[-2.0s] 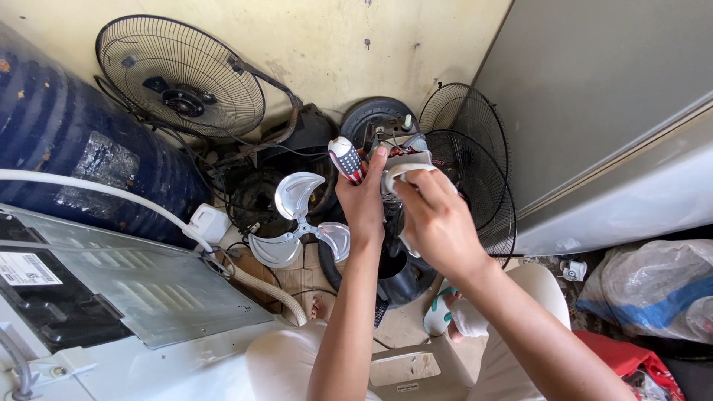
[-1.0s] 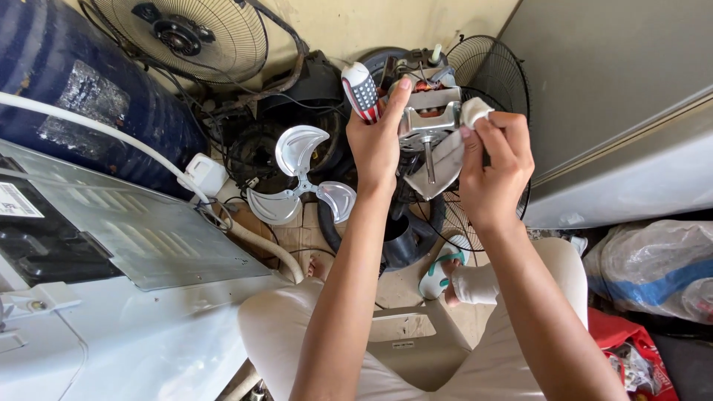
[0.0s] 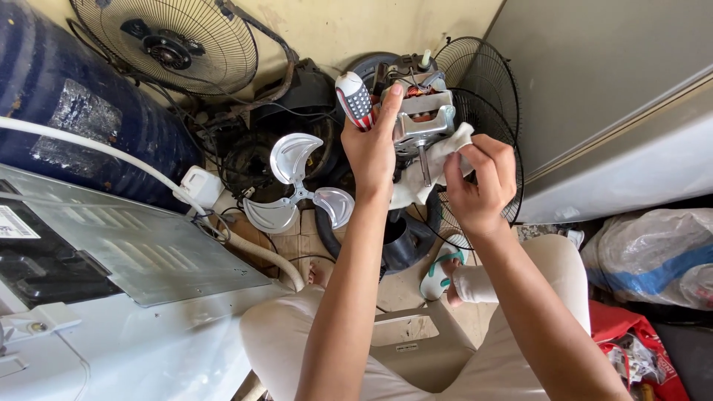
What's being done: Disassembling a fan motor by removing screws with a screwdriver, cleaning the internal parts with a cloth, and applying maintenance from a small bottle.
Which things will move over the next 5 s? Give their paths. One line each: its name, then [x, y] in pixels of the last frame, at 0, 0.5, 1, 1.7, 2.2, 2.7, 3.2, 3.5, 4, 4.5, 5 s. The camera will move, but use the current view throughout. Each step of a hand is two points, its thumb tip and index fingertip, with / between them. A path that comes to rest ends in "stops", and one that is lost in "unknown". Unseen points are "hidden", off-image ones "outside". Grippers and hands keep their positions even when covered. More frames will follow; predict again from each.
white cloth: [437, 159] [402, 171] [401, 158] [401, 159] [403, 165] [407, 173] [401, 168] [398, 171] [435, 164] [429, 173] [446, 159]
right hand: [457, 144]/[456, 147] [418, 158]/[419, 159] [400, 164]/[404, 163] [400, 161]/[404, 161] [413, 157]/[418, 159] [428, 157]/[433, 159] [410, 160]/[416, 162] [409, 159]/[415, 162] [447, 154]/[454, 153] [455, 149]/[464, 149] [468, 126]/[474, 125]

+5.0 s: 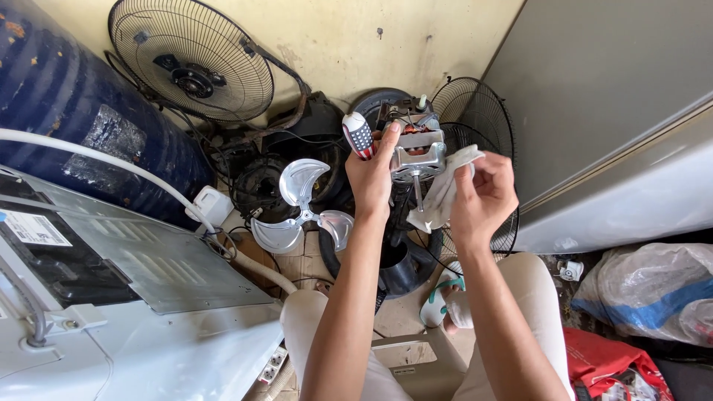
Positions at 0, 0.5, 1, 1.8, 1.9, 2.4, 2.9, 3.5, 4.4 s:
white cloth: [442, 187] [447, 158] [423, 97] [391, 114] [410, 93] [390, 109] [422, 88] [387, 127] [406, 116]
screwdriver with American flag handle: [358, 136] [357, 138] [367, 156] [342, 150] [339, 143] [336, 138] [337, 141] [337, 145] [351, 127]
metal fan motor on its stand: [417, 147] [415, 150] [416, 152] [421, 162] [420, 160] [420, 163] [423, 165] [424, 165] [414, 156]
left hand: [399, 123]/[390, 135] [399, 125]/[389, 135] [421, 149]/[373, 139] [383, 147]/[375, 141] [383, 142]/[372, 146] [381, 138]/[365, 150] [382, 141]/[365, 154] [384, 143]/[366, 157] [385, 128]/[370, 136]
right hand: [462, 159]/[467, 158] [461, 99]/[456, 97] [407, 102]/[401, 98] [385, 109]/[377, 116] [392, 90]/[383, 99] [387, 112]/[383, 117] [390, 85]/[387, 93] [379, 117]/[382, 127] [398, 112]/[392, 108]

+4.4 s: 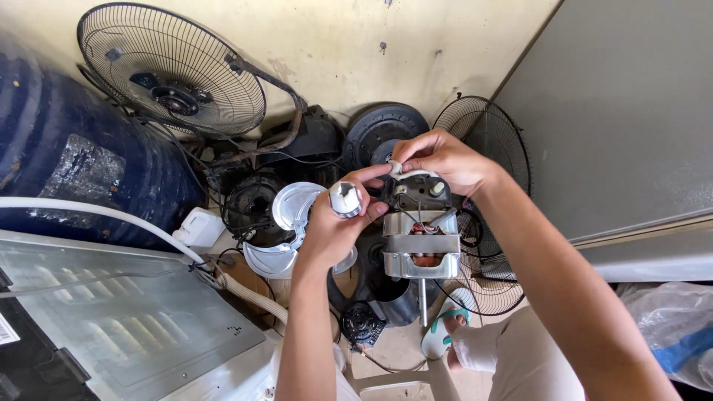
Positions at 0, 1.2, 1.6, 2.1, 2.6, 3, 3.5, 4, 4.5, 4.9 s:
white cloth: [412, 174] [448, 191] [456, 231] [454, 249] [453, 255] [460, 256] [462, 240] [446, 277] [382, 212] [466, 257]
screwdriver with American flag handle: [346, 200] [335, 231] [363, 248] [359, 236] [365, 231] [341, 252] [349, 257] [347, 260] [346, 267] [352, 276]
metal fan motor on its stand: [421, 239] [424, 240] [425, 240] [426, 239] [423, 238] [421, 244] [420, 242] [416, 265] [414, 252] [420, 236]
left hand: [387, 203]/[368, 212] [375, 208]/[364, 220] [406, 220]/[392, 236] [400, 211]/[381, 211] [403, 210]/[386, 209] [376, 224]/[372, 217] [380, 239]/[379, 225] [383, 244]/[377, 228] [382, 255]/[383, 239] [387, 259]/[387, 259]
right hand: [403, 168]/[396, 164] [446, 166]/[442, 160] [461, 213]/[454, 203] [464, 226]/[456, 222] [464, 241]/[450, 242] [475, 241]/[465, 257] [477, 222]/[451, 223] [387, 232]/[395, 222] [400, 215]/[397, 217] [469, 251]/[462, 249]

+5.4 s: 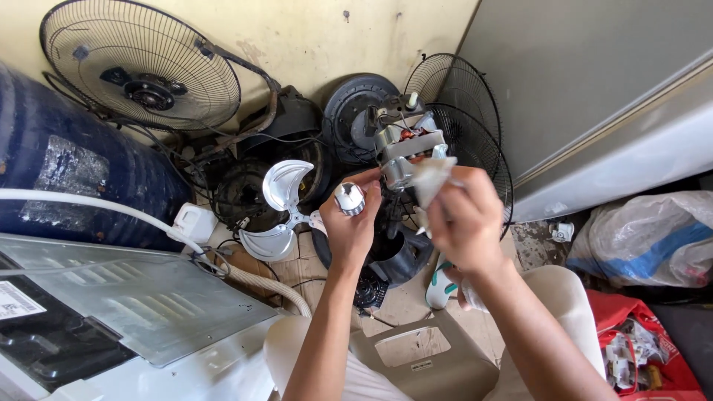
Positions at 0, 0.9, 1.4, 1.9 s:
white cloth: [430, 183] [384, 171] [394, 174] [454, 178]
screwdriver with American flag handle: [350, 199] [343, 242] [325, 239] [352, 230]
left hand: [379, 183]/[378, 173] [374, 224]/[373, 210] [359, 223]/[361, 214] [379, 220]/[379, 209]
right hand: [439, 181]/[435, 191] [385, 175]/[397, 185] [399, 172]/[404, 177] [455, 167]/[453, 164]

